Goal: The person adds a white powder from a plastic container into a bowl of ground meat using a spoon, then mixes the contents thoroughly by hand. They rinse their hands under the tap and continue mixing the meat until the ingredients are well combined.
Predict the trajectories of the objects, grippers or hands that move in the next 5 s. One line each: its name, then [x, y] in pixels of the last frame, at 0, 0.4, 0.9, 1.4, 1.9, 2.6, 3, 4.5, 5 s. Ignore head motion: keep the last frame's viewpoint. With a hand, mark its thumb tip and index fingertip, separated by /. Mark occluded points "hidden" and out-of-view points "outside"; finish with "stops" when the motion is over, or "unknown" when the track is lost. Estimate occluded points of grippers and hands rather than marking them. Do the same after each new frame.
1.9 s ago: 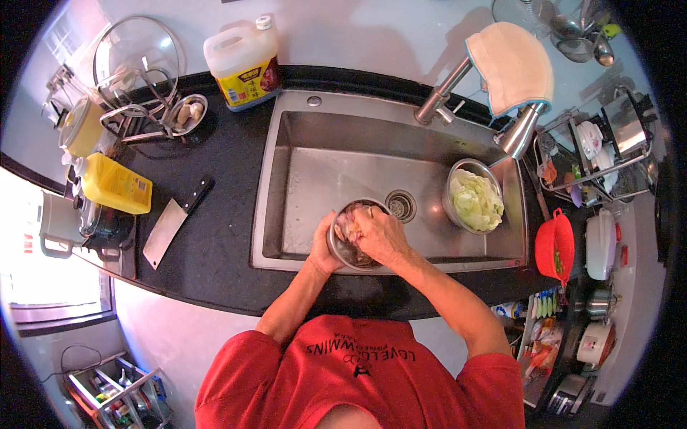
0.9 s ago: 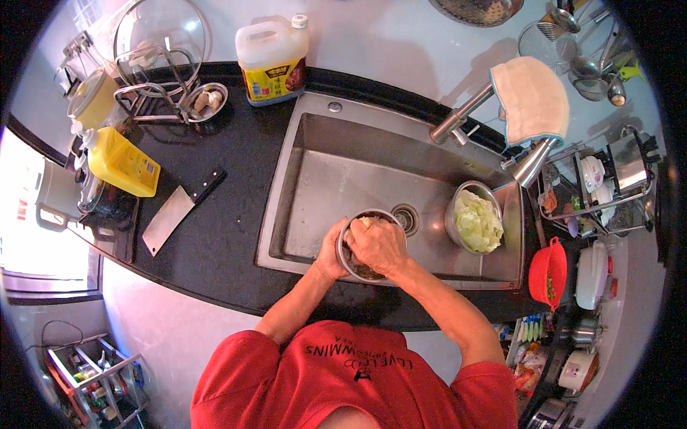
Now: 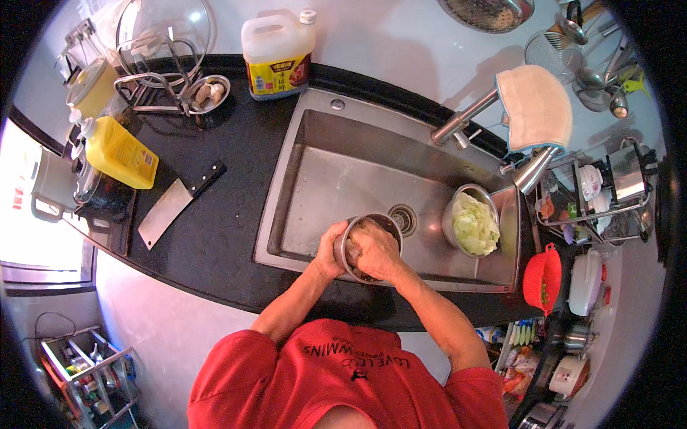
steel bowl of raw meat: [369, 248] [365, 237] [363, 237] [368, 243] [366, 239] [365, 241] [368, 250] [359, 235] [358, 228]
left hand: [344, 220]/[365, 222] [340, 212]/[372, 209] [335, 216]/[360, 217] [344, 219]/[368, 216] [339, 214]/[368, 216] [341, 218]/[364, 218] [340, 220]/[368, 224] [329, 215]/[357, 214] [332, 212]/[361, 210]
right hand: [347, 248]/[350, 236] [367, 242]/[368, 220] [346, 232]/[345, 229] [351, 246]/[363, 221] [359, 232]/[365, 215] [355, 225]/[362, 223] [362, 267]/[358, 254] [372, 252]/[367, 230] [357, 223]/[360, 223]

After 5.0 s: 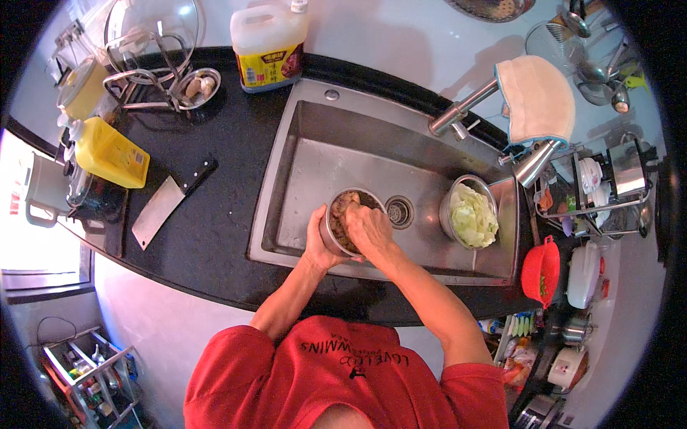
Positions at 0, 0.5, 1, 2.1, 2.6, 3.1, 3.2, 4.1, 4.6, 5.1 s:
steel bowl of raw meat: [354, 223] [359, 231] [362, 237] [352, 230] [353, 231] [353, 226] [351, 226] [347, 225] [346, 228] [349, 222]
left hand: [327, 206]/[357, 204] [326, 208]/[358, 207] [332, 213]/[360, 214] [319, 210]/[348, 205] [321, 209]/[352, 204] [324, 208]/[351, 202] [319, 205]/[349, 198] [313, 209]/[345, 202] [316, 210]/[343, 193] [317, 210]/[348, 205]
right hand: [353, 218]/[356, 217] [344, 230]/[347, 214] [349, 253]/[346, 248] [330, 238]/[329, 227] [358, 251]/[347, 223] [351, 221]/[358, 206] [351, 220]/[358, 197] [350, 235]/[354, 227] [327, 237]/[329, 224] [355, 248]/[343, 228]

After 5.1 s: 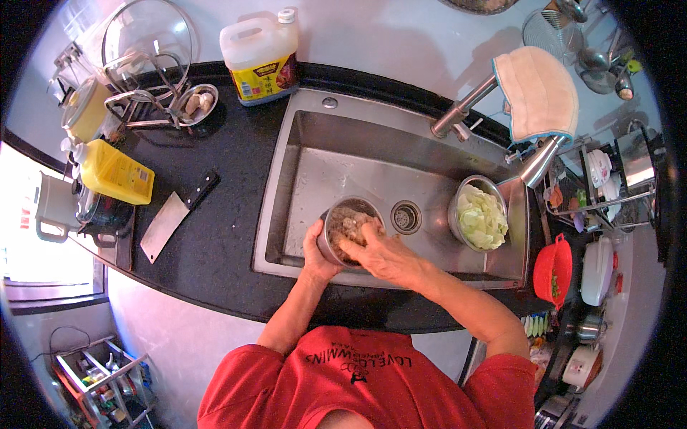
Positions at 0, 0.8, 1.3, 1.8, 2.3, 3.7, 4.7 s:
steel bowl of raw meat: [352, 231] [322, 217] [286, 236] [290, 214] [341, 242] [237, 249] [244, 243]
left hand: [319, 219]/[351, 213] [290, 215]/[325, 198] [253, 232]/[287, 211] [251, 217]/[287, 192] [301, 238]/[334, 217] [243, 277]/[206, 231] [261, 273]/[209, 230]
right hand: [357, 256]/[345, 236] [351, 230]/[333, 219] [394, 241]/[392, 237] [393, 238]/[394, 235] [360, 247]/[361, 245] [262, 222]/[271, 223] [253, 265]/[256, 261]

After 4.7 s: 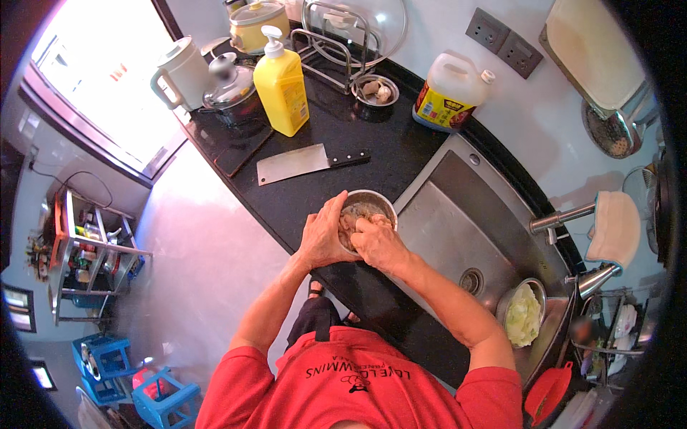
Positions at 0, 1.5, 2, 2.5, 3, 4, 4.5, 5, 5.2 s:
left hand: [360, 255]/[344, 193] [349, 257]/[371, 188] [352, 255]/[370, 186] [362, 255]/[369, 191] [351, 246]/[363, 184] [349, 244]/[362, 182] [350, 243]/[364, 180] [347, 246]/[360, 183] [347, 249]/[361, 183]
right hand: [358, 244]/[361, 243] [357, 259]/[358, 250] [358, 220]/[361, 219] [364, 227]/[379, 213] [355, 236]/[356, 218] [353, 226]/[358, 225] [352, 215]/[357, 205] [384, 217]/[390, 212] [390, 206]/[392, 203]

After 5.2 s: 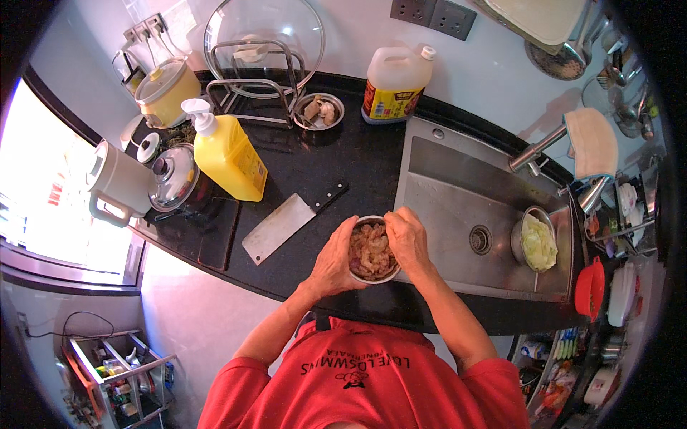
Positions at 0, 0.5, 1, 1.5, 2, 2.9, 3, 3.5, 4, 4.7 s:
steel bowl of raw meat: [374, 249] [376, 244] [384, 251] [380, 249] [369, 245] [371, 259] [376, 253] [380, 248] [401, 252] [456, 264]
left hand: [371, 281]/[355, 218] [375, 277]/[348, 216] [377, 285]/[366, 228] [352, 250]/[374, 228] [336, 236]/[369, 225] [339, 247]/[368, 228] [346, 248]/[369, 222] [349, 234]/[382, 228] [370, 233]/[402, 231] [431, 248]/[456, 241]
right hand: [390, 224]/[391, 220] [360, 248]/[375, 229] [366, 254]/[370, 236] [366, 247]/[374, 226] [375, 263]/[370, 240] [363, 271]/[370, 229] [359, 270]/[362, 231] [380, 254]/[386, 226] [392, 247]/[395, 237] [449, 256]/[449, 253]

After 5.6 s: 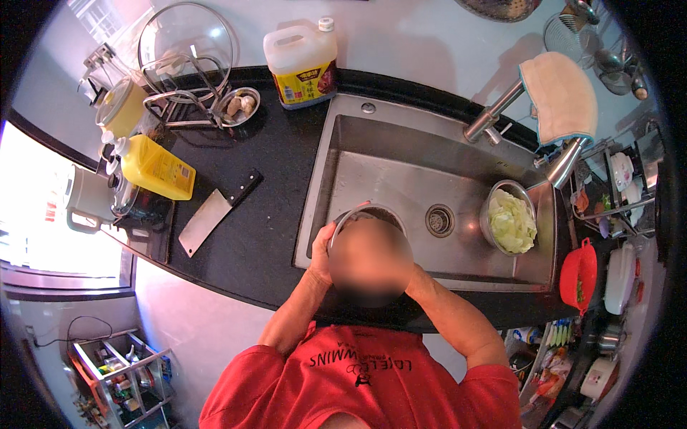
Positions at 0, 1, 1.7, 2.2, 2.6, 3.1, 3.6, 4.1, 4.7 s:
steel bowl of raw meat: [368, 237] [359, 214] [370, 233] [366, 222] [375, 229] [363, 263] [366, 263] [379, 258] [401, 259]
left hand: [335, 221]/[364, 207] [333, 197]/[361, 193] [335, 204]/[371, 199] [335, 206]/[368, 198] [343, 230]/[373, 206] [335, 266]/[357, 237] [336, 261]/[361, 236] [343, 259]/[374, 233] [376, 263]/[399, 235]
right hand: [344, 260]/[342, 243] [353, 232]/[356, 226] [360, 248]/[361, 247] [373, 254]/[373, 247] [454, 241]/[451, 236] [509, 126]/[503, 128] [510, 117]/[505, 120] [516, 134]/[512, 139] [492, 167]/[490, 170]

